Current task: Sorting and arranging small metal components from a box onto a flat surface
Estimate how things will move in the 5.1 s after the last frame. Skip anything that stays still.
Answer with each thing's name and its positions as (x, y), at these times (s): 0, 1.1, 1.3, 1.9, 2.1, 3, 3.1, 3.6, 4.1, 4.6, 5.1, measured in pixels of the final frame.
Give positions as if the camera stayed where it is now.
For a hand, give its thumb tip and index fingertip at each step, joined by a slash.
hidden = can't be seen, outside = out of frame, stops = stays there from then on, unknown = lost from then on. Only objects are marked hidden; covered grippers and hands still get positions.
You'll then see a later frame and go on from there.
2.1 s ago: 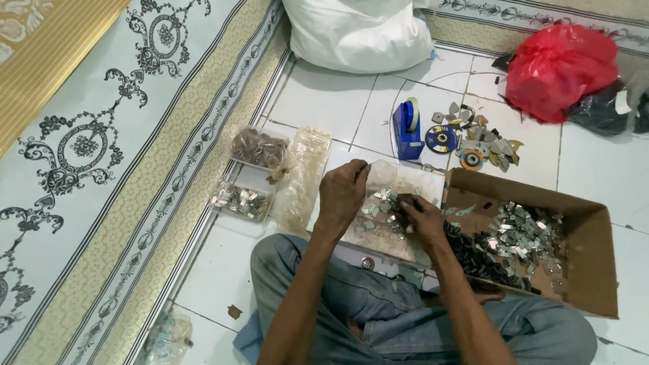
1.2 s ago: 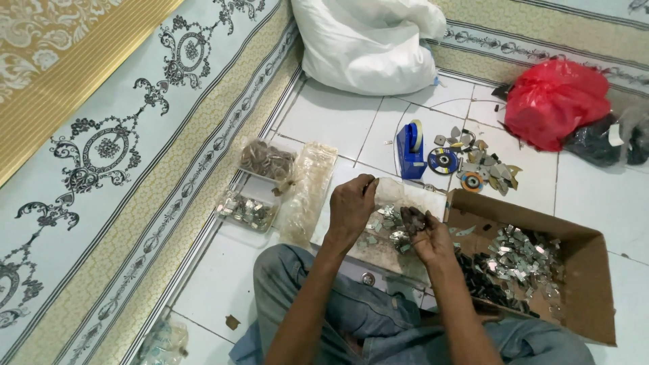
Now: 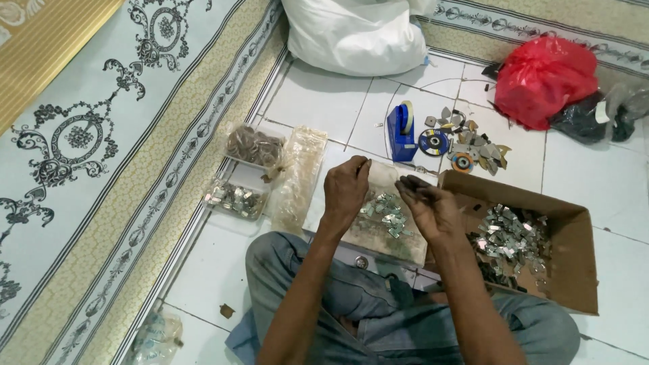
bunch of small shiny metal pieces: (385, 212) (376, 203) (372, 205) (370, 212) (375, 218) (382, 219) (382, 219) (382, 219) (373, 212) (369, 210) (371, 215)
right hand: (424, 192)/(417, 180) (375, 209)/(399, 186) (367, 205)/(395, 177) (385, 216)/(380, 200) (393, 217)/(388, 203) (385, 181)/(381, 167) (387, 182)/(381, 168) (383, 173)/(387, 156) (373, 230)/(386, 205) (378, 222)/(381, 201) (382, 218)/(381, 205)

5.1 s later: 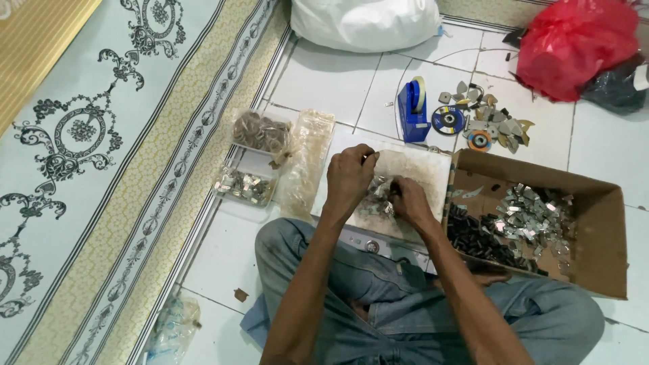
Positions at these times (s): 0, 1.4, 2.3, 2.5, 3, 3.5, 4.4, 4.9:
left hand: (375, 156)/(375, 156) (378, 142)/(380, 144) (372, 144)/(373, 146) (372, 146)/(374, 148) (376, 150)/(379, 151) (379, 149)/(383, 153) (366, 145)/(368, 147) (373, 150)/(375, 152)
right hand: (393, 198)/(392, 185) (411, 144)/(415, 117) (391, 214)/(386, 195) (398, 205)/(391, 193) (420, 174)/(424, 166) (393, 163)/(390, 151) (389, 204)/(393, 188) (413, 188)/(418, 181)

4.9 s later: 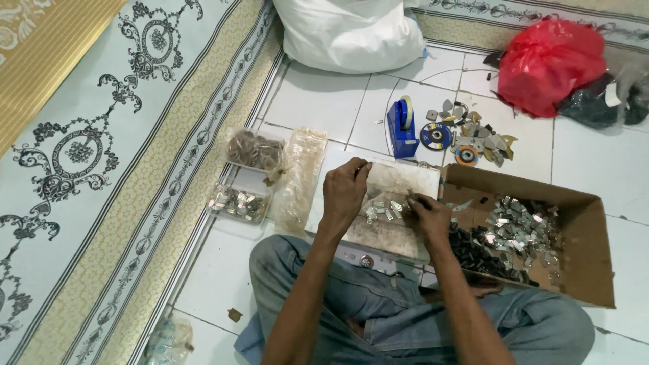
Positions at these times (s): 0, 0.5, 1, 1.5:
right hand: (407, 202)/(411, 196) (400, 174)/(402, 162) (393, 169)/(387, 162) (365, 216)/(384, 192)

